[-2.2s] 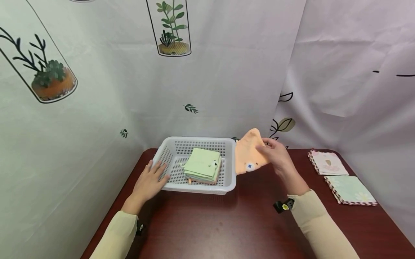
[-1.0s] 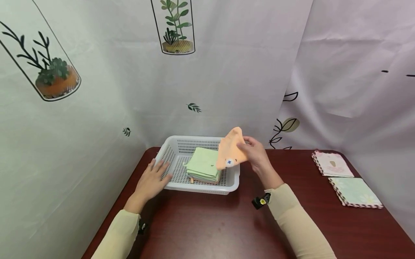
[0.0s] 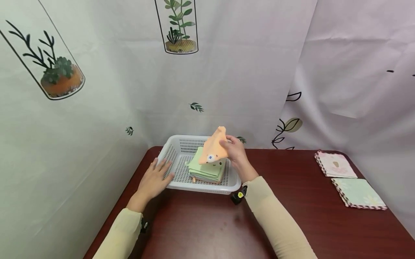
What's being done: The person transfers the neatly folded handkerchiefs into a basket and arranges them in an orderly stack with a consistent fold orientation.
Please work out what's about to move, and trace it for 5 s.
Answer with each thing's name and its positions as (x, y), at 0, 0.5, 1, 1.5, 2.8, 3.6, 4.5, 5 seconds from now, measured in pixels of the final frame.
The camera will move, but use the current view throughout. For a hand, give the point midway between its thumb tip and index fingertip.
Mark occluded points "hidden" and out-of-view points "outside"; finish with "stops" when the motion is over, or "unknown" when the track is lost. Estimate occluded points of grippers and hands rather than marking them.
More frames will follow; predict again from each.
orange folded handkerchief: (213, 147) (204, 149) (199, 150) (202, 158) (205, 160) stops
right hand: (218, 139) (208, 140) (203, 143) (207, 153) (228, 148) (245, 149) (262, 152) (270, 153)

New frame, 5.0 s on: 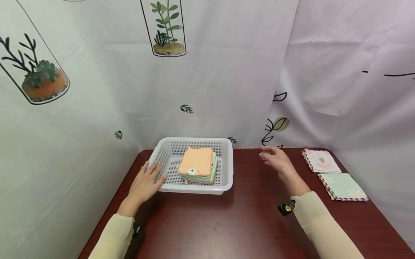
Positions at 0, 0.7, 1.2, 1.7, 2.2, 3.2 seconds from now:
right hand: (260, 152) (274, 152) (285, 155) (300, 159) (311, 163) (331, 173)

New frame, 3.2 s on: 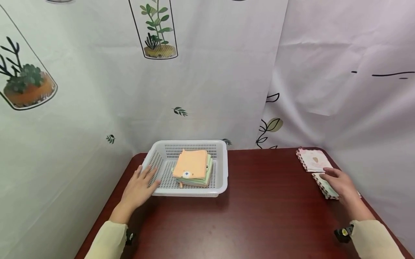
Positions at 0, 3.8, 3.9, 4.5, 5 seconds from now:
mint green handkerchief with checkered trim: (328, 187) hidden hidden hidden (310, 174)

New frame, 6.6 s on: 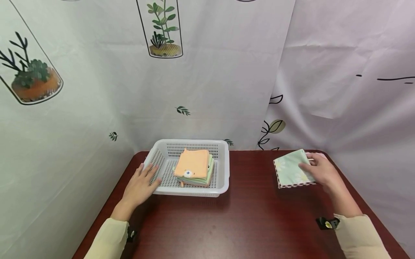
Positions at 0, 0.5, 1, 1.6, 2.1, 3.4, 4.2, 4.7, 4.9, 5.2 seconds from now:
mint green handkerchief with checkered trim: (293, 169) (281, 166) (270, 163) (258, 159) (248, 156) (216, 148) (198, 149) (193, 151) (191, 154) (192, 158)
right hand: (301, 162) (288, 160) (277, 157) (264, 154) (253, 150) (220, 144) (201, 146) (196, 147) (194, 150) (195, 155)

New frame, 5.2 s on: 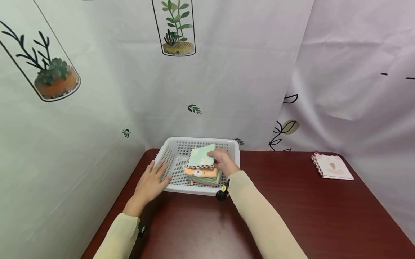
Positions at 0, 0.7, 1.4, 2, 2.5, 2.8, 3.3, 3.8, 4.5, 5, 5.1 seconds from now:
right hand: (204, 153) (216, 150) (230, 146) (238, 146) (247, 146) (255, 147) (263, 149) (272, 151) (283, 154) (290, 156) (293, 156)

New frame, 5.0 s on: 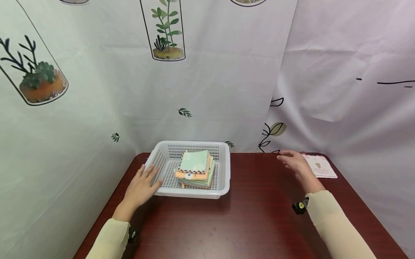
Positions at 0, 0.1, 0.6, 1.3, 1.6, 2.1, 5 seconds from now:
right hand: (278, 156) (280, 157) (290, 156) (305, 158) (311, 160) (315, 161) (322, 174)

